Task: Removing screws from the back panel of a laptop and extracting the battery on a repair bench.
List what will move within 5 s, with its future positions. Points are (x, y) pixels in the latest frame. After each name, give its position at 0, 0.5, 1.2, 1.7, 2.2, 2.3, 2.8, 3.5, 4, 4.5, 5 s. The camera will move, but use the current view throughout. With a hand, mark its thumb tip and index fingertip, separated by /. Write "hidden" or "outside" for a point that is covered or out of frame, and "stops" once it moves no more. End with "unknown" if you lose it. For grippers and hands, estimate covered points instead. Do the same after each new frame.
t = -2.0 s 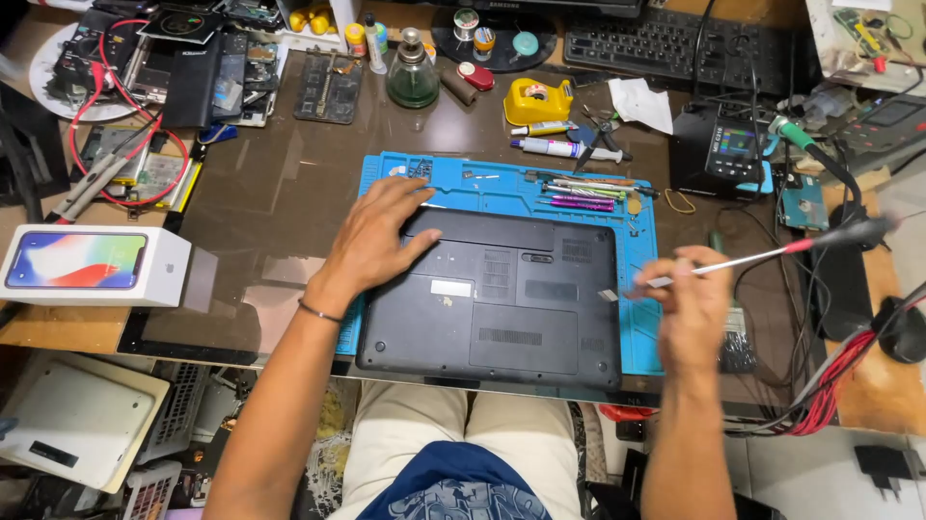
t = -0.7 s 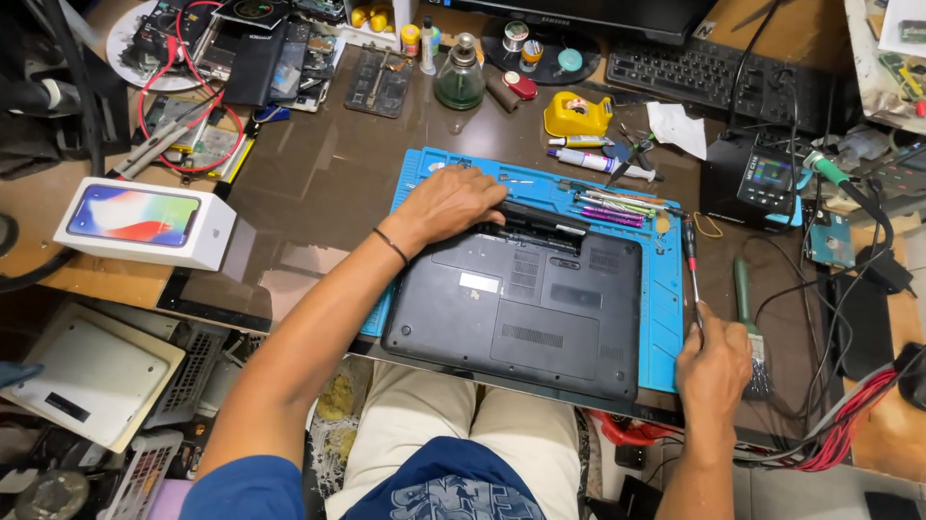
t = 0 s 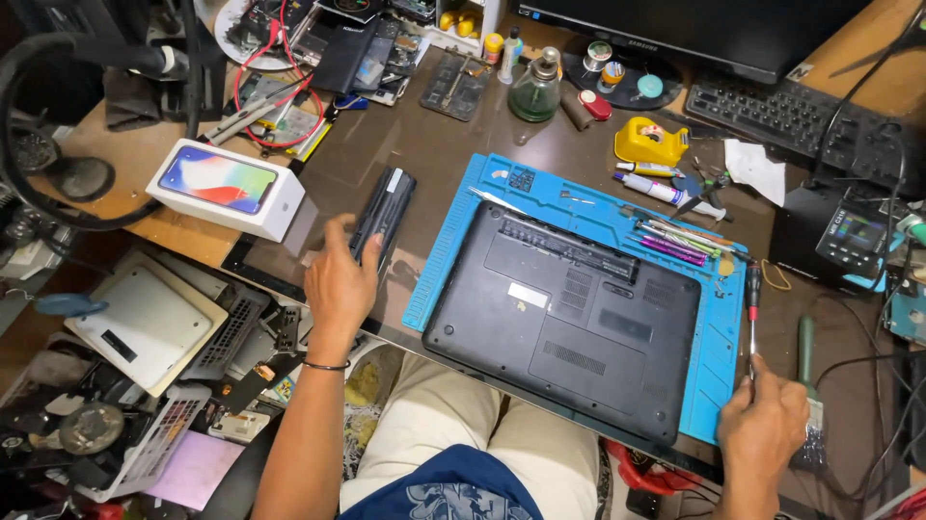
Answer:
long screwdriver with black and red handle: (752, 322) (752, 323) (751, 323) (750, 322) (753, 323) (753, 320) (750, 325) (785, 336) (884, 318) (810, 314) (707, 254)
white iPhone box: (226, 188) (226, 188) (268, 189) (201, 185) stops
left hand: (375, 237)/(350, 223) (403, 256)/(362, 224) (305, 212)/(251, 146) (258, 188)/(162, 151) (404, 200)/(429, 233) (532, 373)/(563, 456) outside (502, 308)/(499, 265) (496, 293)/(486, 250) (495, 291)/(480, 240) (541, 271)/(551, 245)
right hand: (749, 386)/(757, 359) (748, 386)/(755, 362) (747, 385)/(755, 360) (748, 387)/(755, 361) (750, 384)/(758, 361) (750, 383)/(759, 360) (747, 382)/(755, 370) (781, 389)/(781, 393) (803, 345)/(771, 335) (728, 297)/(701, 296) (646, 254)/(625, 258)

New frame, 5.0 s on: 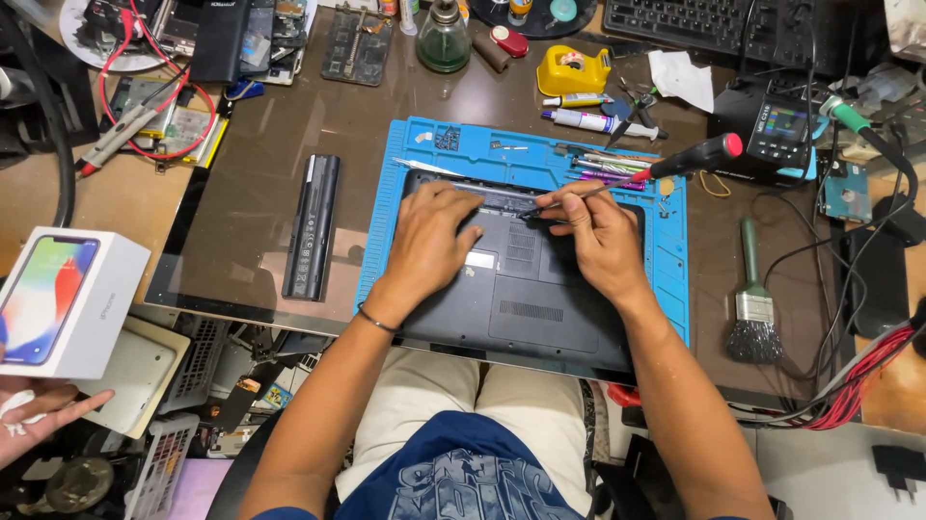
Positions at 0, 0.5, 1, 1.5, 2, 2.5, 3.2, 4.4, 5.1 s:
long screwdriver with black and red handle: (631, 181) (563, 148) (566, 132) (559, 139) (562, 141) (566, 146) (590, 156) (579, 142) (585, 134)
left hand: (477, 232)/(482, 202) (550, 170)/(569, 148) (557, 168)/(568, 162) (560, 181)/(549, 181) (553, 187)/(550, 183) (548, 194)/(542, 193) (559, 201)/(540, 197) (517, 233)/(522, 202) (515, 234)/(514, 213)
right hand: (571, 194)/(554, 202) (535, 193)/(544, 198) (564, 64)/(598, 52) (586, 96)/(600, 48) (570, 109)/(586, 54) (574, 114)/(602, 64) (567, 115)/(613, 65) (583, 125)/(601, 93) (585, 127)/(593, 104)

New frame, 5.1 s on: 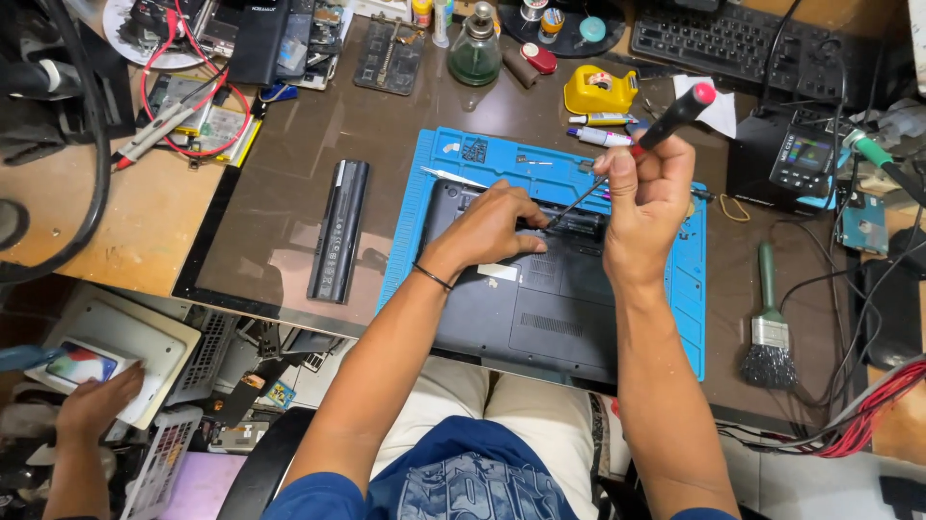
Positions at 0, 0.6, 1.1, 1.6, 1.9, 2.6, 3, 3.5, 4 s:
long screwdriver with black and red handle: (625, 160) (613, 181) (654, 163) (651, 227) (661, 248) (662, 242) (677, 183) (603, 171) (560, 153)
left hand: (541, 250)/(541, 229) (541, 250)/(542, 231) (541, 249)/(542, 229) (547, 223)/(552, 217) (544, 228)/(552, 221) (538, 207)/(549, 203) (495, 162)/(517, 150) (468, 154)/(487, 141) (530, 183)/(541, 175)
right hand: (626, 154)/(634, 133) (628, 168)/(634, 153) (650, 160)/(661, 128) (688, 225)/(708, 214) (686, 255)/(704, 249) (700, 241)/(712, 241) (708, 175)/(733, 162) (623, 161)/(649, 142) (562, 141)/(588, 86)

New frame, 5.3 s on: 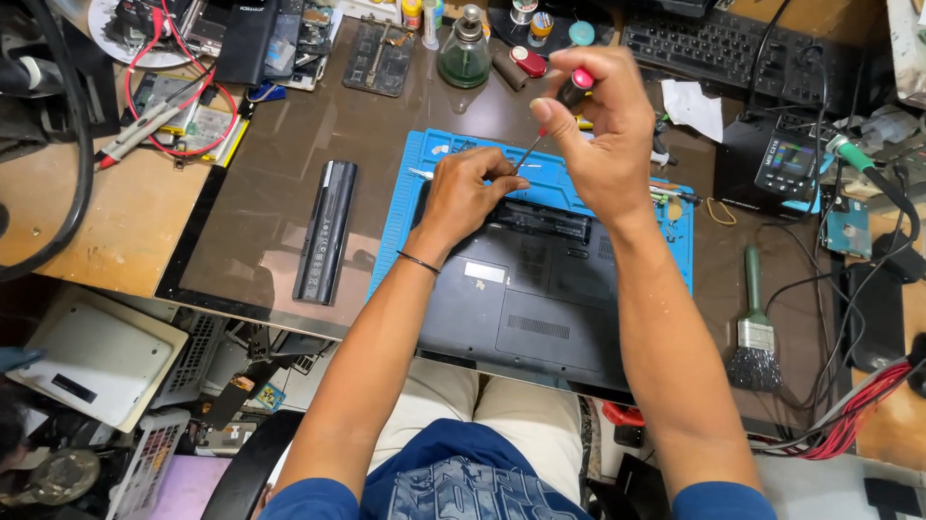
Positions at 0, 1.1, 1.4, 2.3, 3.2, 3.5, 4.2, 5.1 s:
long screwdriver with black and red handle: (540, 139) (550, 130) (537, 118) (550, 138) (620, 156) (603, 167) (637, 322) (575, 350)
left hand: (526, 181)/(509, 180) (534, 175)/(517, 172) (516, 166)/(531, 158) (479, 205)/(490, 175) (484, 195)/(488, 196) (473, 212)/(487, 203) (436, 310)/(445, 300) (540, 361)/(550, 358)
right hand: (536, 101)/(558, 57) (531, 95)/(578, 30) (541, 95)/(565, 62) (560, 118)/(598, 64) (650, 141)/(695, 104) (627, 161)/(679, 116) (605, 321)/(610, 316) (561, 362)/(571, 320)

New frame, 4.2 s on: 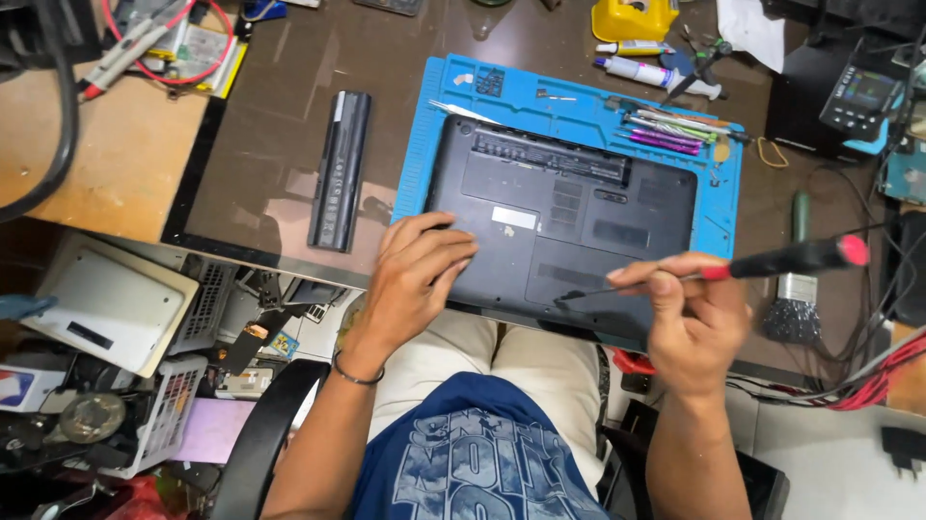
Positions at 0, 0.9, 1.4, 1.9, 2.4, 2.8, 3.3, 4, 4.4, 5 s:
long screwdriver with black and red handle: (700, 274) (632, 305) (627, 329) (648, 303) (632, 302) (628, 293) (639, 303) (651, 310) stops
left hand: (467, 261)/(478, 250) (585, 316)/(597, 313) (584, 323)/(581, 318) (593, 324)/(618, 298) (602, 326)/(577, 314) (592, 315)/(607, 306) (603, 328)/(592, 312) (593, 321)/(615, 310) (598, 330)/(596, 317) (601, 336)/(615, 312)
right hand: (662, 273)/(667, 268) (624, 319)/(638, 272) (637, 364)/(666, 306) (742, 323)/(760, 242) (704, 328)/(724, 255) (687, 335)/(727, 252) (659, 314)/(716, 275) (688, 327)/(777, 256) (644, 325)/(770, 265) (684, 326)/(742, 293)

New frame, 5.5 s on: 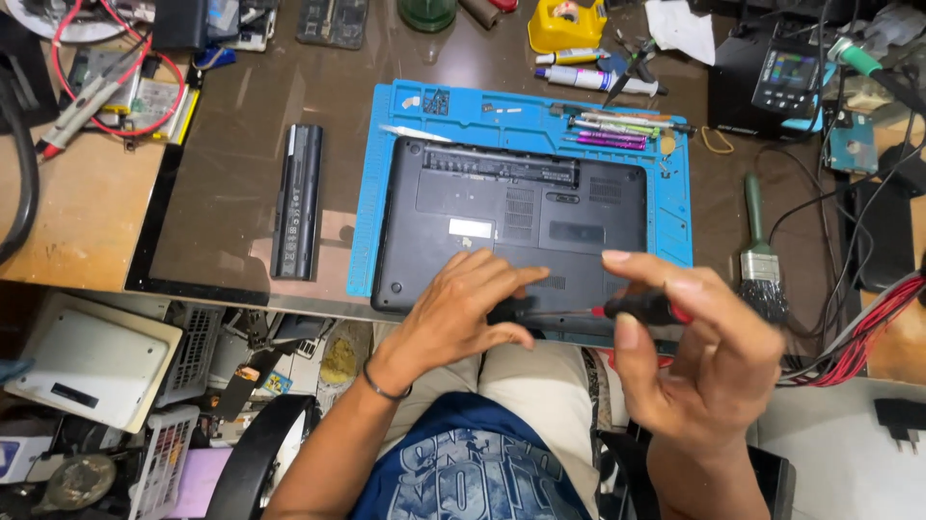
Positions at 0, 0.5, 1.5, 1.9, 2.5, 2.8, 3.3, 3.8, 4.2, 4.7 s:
long screwdriver with black and red handle: (598, 312) (606, 306) (652, 314) (650, 309) (629, 354) (620, 362) (613, 361) (693, 338) (692, 313) (658, 327)
left hand: (536, 348)/(546, 277) (529, 329)/(536, 298) (522, 329)/(518, 308) (514, 314)/(531, 295) (496, 315)/(513, 309) (476, 310)/(514, 311) (485, 308)/(504, 313) (522, 310)/(541, 304) (563, 318)/(591, 308) (568, 319)/(598, 311)
right hand: (626, 315)/(682, 288) (638, 317)/(693, 268) (672, 300)/(777, 256) (663, 295)/(755, 259) (648, 377)/(660, 353) (637, 381)/(634, 360) (630, 378)/(628, 362) (759, 358)/(807, 327) (731, 308)/(814, 267) (673, 326)/(722, 286)

